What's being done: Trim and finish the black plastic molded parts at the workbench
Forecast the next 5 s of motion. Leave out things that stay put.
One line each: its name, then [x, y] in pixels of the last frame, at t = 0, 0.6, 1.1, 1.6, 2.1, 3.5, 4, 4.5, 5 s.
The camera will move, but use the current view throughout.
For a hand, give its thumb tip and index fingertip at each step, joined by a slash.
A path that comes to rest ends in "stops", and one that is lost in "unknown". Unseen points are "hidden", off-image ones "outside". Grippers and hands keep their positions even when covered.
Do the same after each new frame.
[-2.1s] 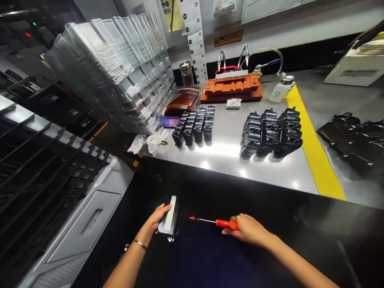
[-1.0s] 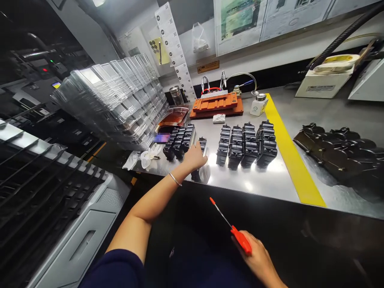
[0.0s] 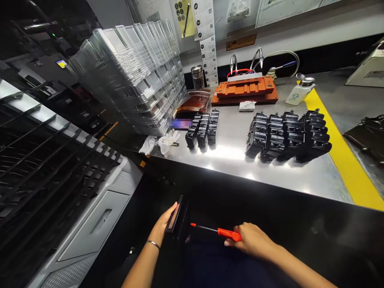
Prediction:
red air blow gun: [228, 234] [237, 227] [227, 237] [232, 219] [235, 222] [238, 234] [224, 237] [231, 236] [233, 235]
black plastic molded part: [178, 218] [185, 211] [191, 203] [191, 206] [188, 212] [245, 133] stops
black plastic molded part: [212, 127] [212, 127] [212, 127] [212, 127] [212, 127] [199, 189] [182, 224] [182, 218] [182, 213]
left hand: [178, 203]/[182, 212] [187, 209]/[184, 200] [193, 194]/[189, 193] [194, 201]/[191, 196] [194, 210]/[190, 202] [195, 207]/[197, 188] [184, 215]/[184, 216] unknown
right hand: [225, 241]/[240, 246] [232, 232]/[246, 242] [222, 241]/[235, 246] [226, 223]/[238, 229] [232, 225]/[241, 231] [249, 236]/[243, 236] [231, 237]/[232, 243] [238, 238]/[239, 244] [234, 236]/[241, 245]

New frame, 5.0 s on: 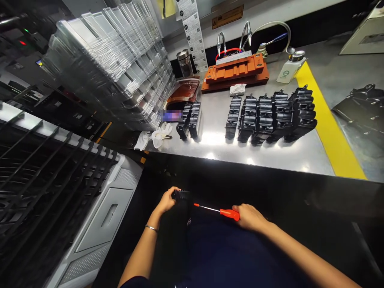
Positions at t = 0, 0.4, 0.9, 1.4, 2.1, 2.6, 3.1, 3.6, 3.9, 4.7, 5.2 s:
red air blow gun: [229, 214] [229, 217] [232, 212] [223, 216] [228, 205] [234, 213] [232, 212] [231, 211] [230, 211] [222, 216] [230, 210]
black plastic molded part: [182, 200] [178, 197] [182, 193] [190, 188] [186, 200] [186, 190] [212, 117] hidden hidden [221, 125] [221, 125]
black plastic molded part: [194, 120] [194, 120] [194, 120] [194, 120] [194, 120] [194, 120] [199, 128] [203, 136] [203, 137] [187, 174] [178, 194]
left hand: [179, 200]/[181, 192] [182, 186]/[180, 188] [184, 187]/[180, 183] [192, 185]/[187, 180] [188, 194]/[185, 190] [188, 178]/[187, 175] [224, 109]/[216, 106] [208, 134]/[201, 128] [208, 138]/[204, 128] unknown
right hand: [229, 214]/[236, 221] [231, 218]/[237, 224] [229, 215]/[238, 221] [224, 217]/[231, 221] [231, 211]/[237, 214] [244, 218]/[238, 213] [241, 220]/[238, 211] unknown

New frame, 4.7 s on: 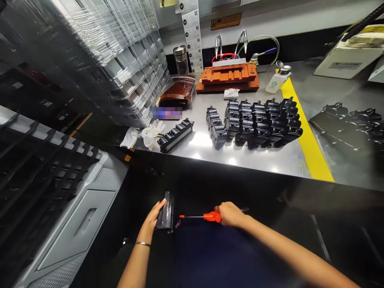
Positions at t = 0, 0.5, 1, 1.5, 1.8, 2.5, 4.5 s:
red air blow gun: [212, 217] [220, 210] [222, 207] [214, 216] [215, 211] [218, 204] [216, 222]
black plastic molded part: [179, 174] [168, 195] [172, 196] [178, 192] [181, 193] [179, 200] [212, 119]
black plastic molded part: [175, 135] [175, 135] [175, 135] [175, 135] [175, 135] [175, 135] [167, 219]
right hand: [219, 219]/[220, 222] [220, 213]/[226, 217] [221, 211]/[229, 216] [216, 219]/[220, 222] [218, 214]/[221, 216] [222, 210]/[224, 212] [221, 214]/[224, 223]

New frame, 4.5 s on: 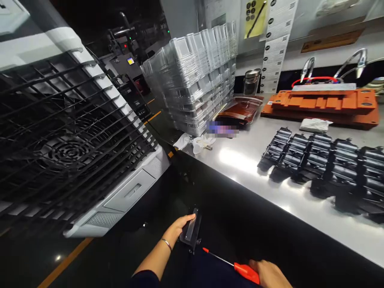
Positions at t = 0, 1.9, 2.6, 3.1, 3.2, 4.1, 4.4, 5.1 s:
red air blow gun: [245, 272] [247, 260] [257, 260] [239, 265] [238, 265] [252, 242] [255, 261] [277, 273]
black plastic molded part: [191, 229] hidden [206, 211] [211, 212] [213, 212] [210, 214] [209, 217] [238, 146]
right hand: [255, 267]/[257, 282] [252, 263]/[255, 271] [256, 264]/[264, 276] [250, 275]/[247, 275] [249, 274]/[247, 275] [250, 249]/[255, 252] [257, 270]/[265, 278] [289, 284]/[279, 277]

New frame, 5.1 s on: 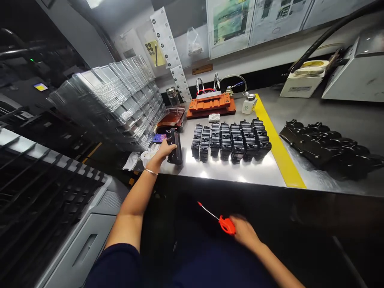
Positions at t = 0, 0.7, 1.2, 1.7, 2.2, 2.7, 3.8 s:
red air blow gun: [227, 225] [228, 230] [220, 200] [199, 242] [161, 230] [201, 227] [133, 199]
black plastic molded part: [174, 147] [189, 141] stops
left hand: [177, 145]/[174, 140] [184, 233]/[189, 231] [217, 198]/[218, 190] [193, 234]/[188, 234] [152, 233]/[152, 235] [186, 225]/[188, 225] [142, 203]/[139, 205]
right hand: [233, 227]/[229, 226] [235, 221]/[234, 228] [209, 210]/[211, 200] unknown

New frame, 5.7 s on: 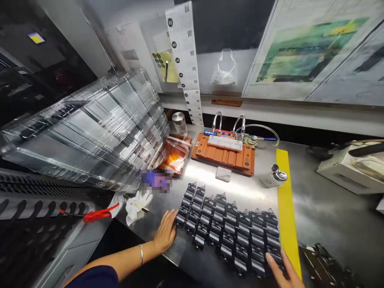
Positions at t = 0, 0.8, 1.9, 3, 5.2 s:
amber film strip: hidden [194, 162] [176, 152] [191, 201] hidden
left hand: [172, 226]/[179, 212] [187, 179]/[190, 178] [164, 159]/[163, 157] [187, 208]/[190, 214] unknown
right hand: [268, 256]/[274, 240] [189, 164]/[192, 166] [189, 155]/[189, 159] [190, 208]/[185, 205] unknown

